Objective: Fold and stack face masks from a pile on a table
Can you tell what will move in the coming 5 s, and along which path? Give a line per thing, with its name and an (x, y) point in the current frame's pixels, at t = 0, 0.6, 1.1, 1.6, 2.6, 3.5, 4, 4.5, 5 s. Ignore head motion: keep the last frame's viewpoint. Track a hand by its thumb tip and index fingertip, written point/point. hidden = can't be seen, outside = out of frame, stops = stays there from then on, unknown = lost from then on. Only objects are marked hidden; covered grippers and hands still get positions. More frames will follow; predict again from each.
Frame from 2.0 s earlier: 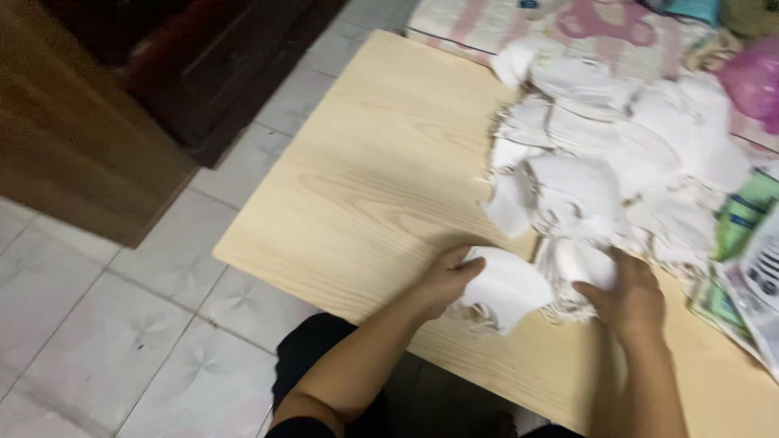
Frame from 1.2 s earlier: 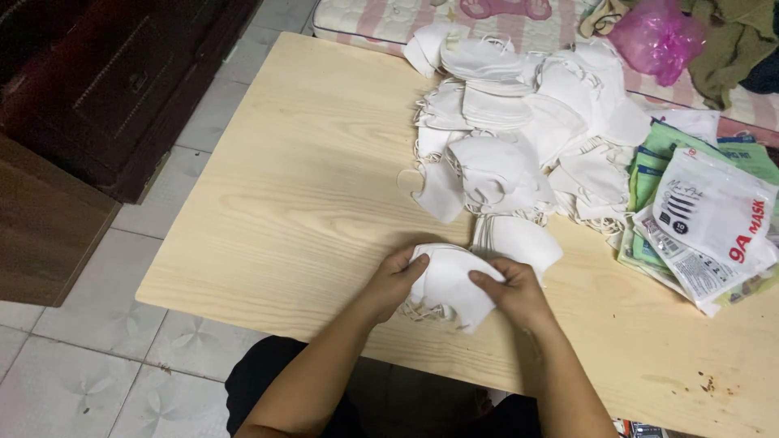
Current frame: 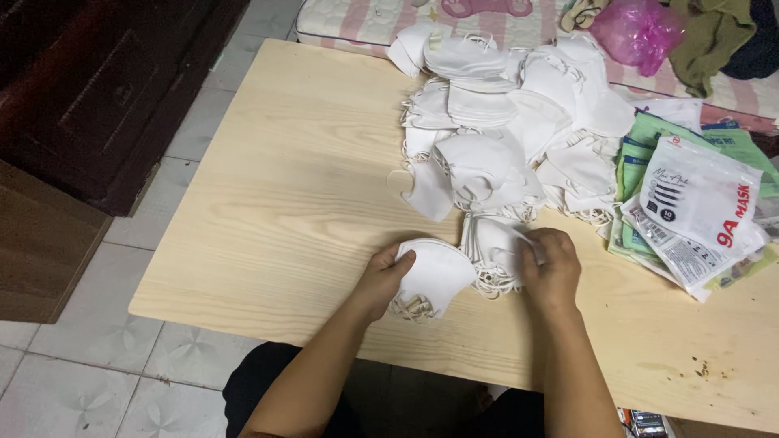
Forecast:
white face mask: (502, 243) (450, 276) hidden hidden hidden hidden hidden hidden hidden
white face mask: hidden (501, 235) (501, 235) (499, 243) (441, 281) hidden hidden hidden hidden
white face mask: hidden hidden hidden hidden (508, 238) (497, 244) (446, 276) hidden hidden
right hand: (524, 244)/(528, 238) (471, 264)/(478, 256) (503, 242)/(505, 240) (502, 254)/(525, 228) (462, 268)/(467, 263) (517, 244)/(526, 235) (468, 267)/(472, 263) (502, 244)/(522, 231) (495, 256)/(530, 217)

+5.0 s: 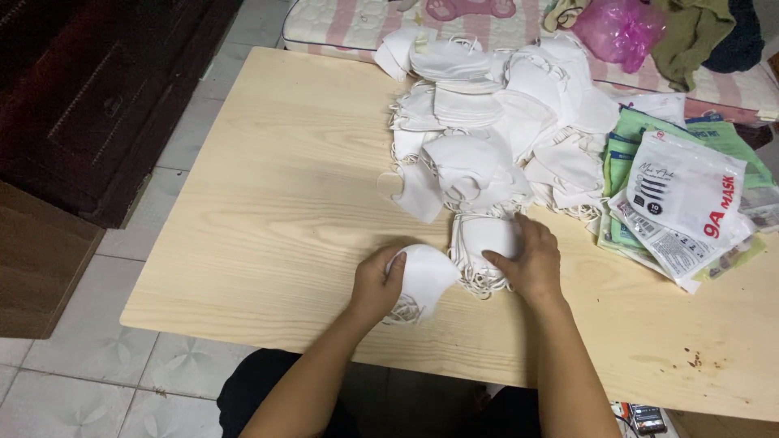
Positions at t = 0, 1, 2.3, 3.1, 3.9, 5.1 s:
white face mask: (489, 238) (453, 271) hidden hidden hidden hidden
white face mask: hidden (496, 232) (487, 243) (440, 272) hidden hidden
white face mask: hidden hidden hidden (492, 233) (487, 244) (442, 283)
right hand: (485, 254)/(519, 214) (465, 263)/(476, 255) (491, 253)/(513, 228) (453, 264)/(462, 259) (485, 258)/(511, 224) (461, 267)/(467, 257)

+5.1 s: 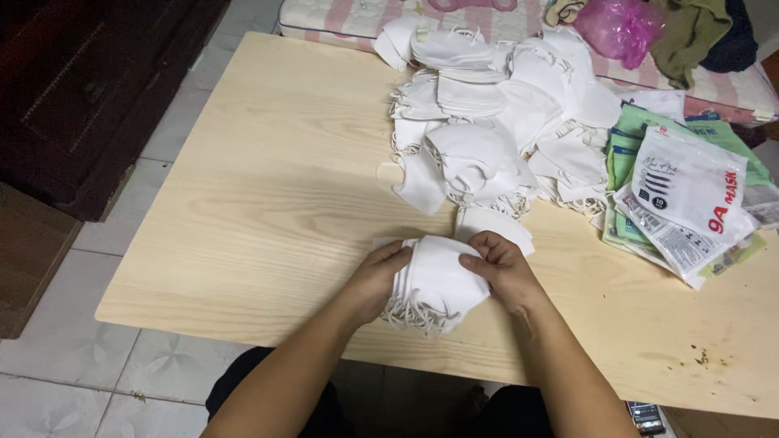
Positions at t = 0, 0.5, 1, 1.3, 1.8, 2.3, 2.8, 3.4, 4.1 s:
white face mask: (497, 226) (497, 226) (497, 226) (497, 226) (485, 235) (492, 244) (441, 279) hidden hidden
left hand: (415, 249)/(425, 240) (416, 253)/(427, 249) (412, 246)/(422, 243) (420, 252)/(426, 249) (411, 253)/(420, 250) (409, 253)/(417, 248) (416, 247)/(428, 246) (419, 256)/(427, 250) (419, 257)/(426, 256)
right hand: (464, 260)/(470, 250) (459, 260)/(466, 251) (454, 264)/(460, 257) (453, 265)/(459, 260) (493, 248)/(516, 218) (519, 233)/(525, 228) (453, 266)/(456, 264) (493, 243)/(517, 216) (494, 251)/(501, 234)

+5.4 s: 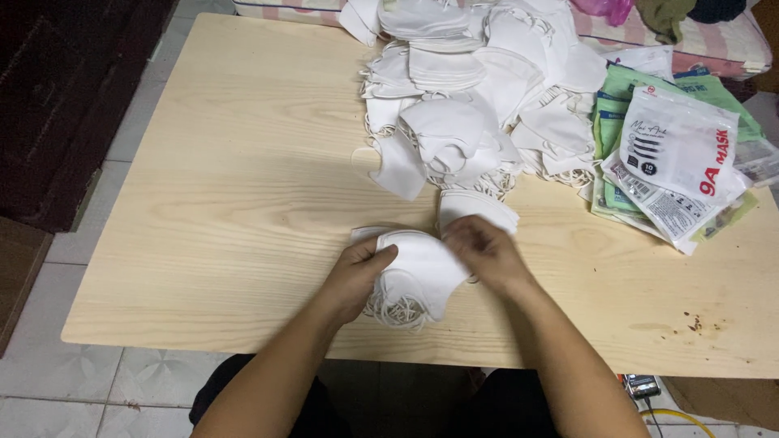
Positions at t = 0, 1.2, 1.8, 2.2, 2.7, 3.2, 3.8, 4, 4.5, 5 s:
white face mask: (478, 208) (447, 252) (426, 266) hidden hidden hidden hidden hidden hidden hidden
white face mask: hidden (472, 210) (472, 210) (468, 217) (452, 260) (435, 266) hidden hidden hidden hidden
white face mask: hidden hidden hidden hidden (477, 212) (477, 212) (477, 212) (471, 216) (492, 213) (436, 255)
right hand: (446, 237)/(448, 225) (461, 236)/(464, 224) (480, 218)/(483, 212) (484, 228)/(495, 207) (461, 243)/(460, 234) (443, 248)/(445, 250) (478, 233)/(496, 199) (475, 234)/(500, 197) (507, 210)/(517, 202) (441, 240)/(447, 236)

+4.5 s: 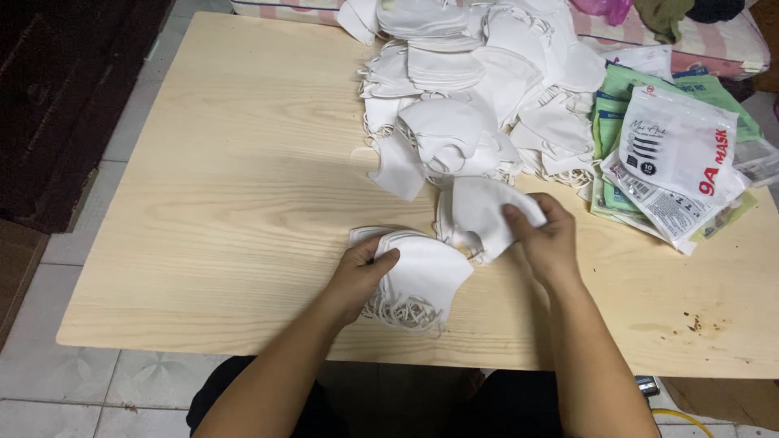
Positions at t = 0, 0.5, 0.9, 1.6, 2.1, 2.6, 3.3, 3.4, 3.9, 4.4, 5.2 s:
stack of white face masks: (419, 276) (415, 273) (419, 272) (419, 275) (410, 285) (410, 280) (406, 283) (406, 283) (426, 263) (453, 210) (453, 210)
white folded face mask: hidden (469, 213) (469, 213) (489, 209) (437, 246) (455, 249) (398, 236) (355, 213) (356, 216) (401, 256) (418, 277)
white face mask: (489, 214) (433, 256) hidden hidden hidden hidden hidden hidden hidden hidden hidden
left hand: (400, 251)/(403, 240) (389, 237)/(396, 229) (394, 247)/(401, 235) (398, 264)/(411, 256) (384, 222)/(403, 247) (392, 244)/(402, 250) (361, 224)/(366, 211) (314, 206)/(325, 192) (314, 203)/(323, 192) (374, 235)/(389, 226) (395, 250)/(411, 241)
right hand: (505, 210)/(514, 202) (438, 241)/(444, 236) (473, 216)/(486, 213) (522, 202)/(530, 199) (456, 223)/(460, 217) (472, 228)/(479, 222) (451, 229)/(454, 224) (423, 240)/(433, 216) (423, 259)/(431, 216) (498, 209)/(504, 207) (417, 258)/(421, 258)

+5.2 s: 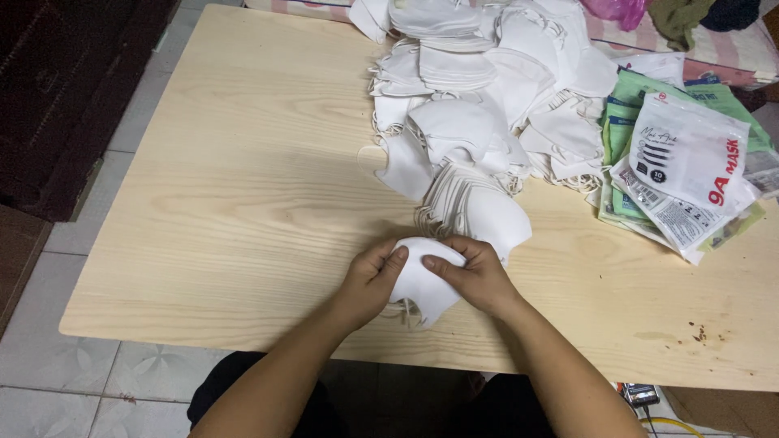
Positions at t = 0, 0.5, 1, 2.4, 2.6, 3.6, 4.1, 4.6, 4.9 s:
white folded face mask: (426, 277) (425, 265) (410, 261) (416, 260) (405, 250) hidden hidden hidden (390, 246)
left hand: (401, 250)/(418, 241) (394, 237)/(408, 235) (384, 236)/(398, 231) (386, 231)/(398, 226) (377, 224)/(386, 221) unknown
right hand: (423, 259)/(427, 259) (479, 227)/(512, 192) (498, 219)/(503, 212) (474, 233)/(502, 191) (480, 218)/(488, 196) unknown

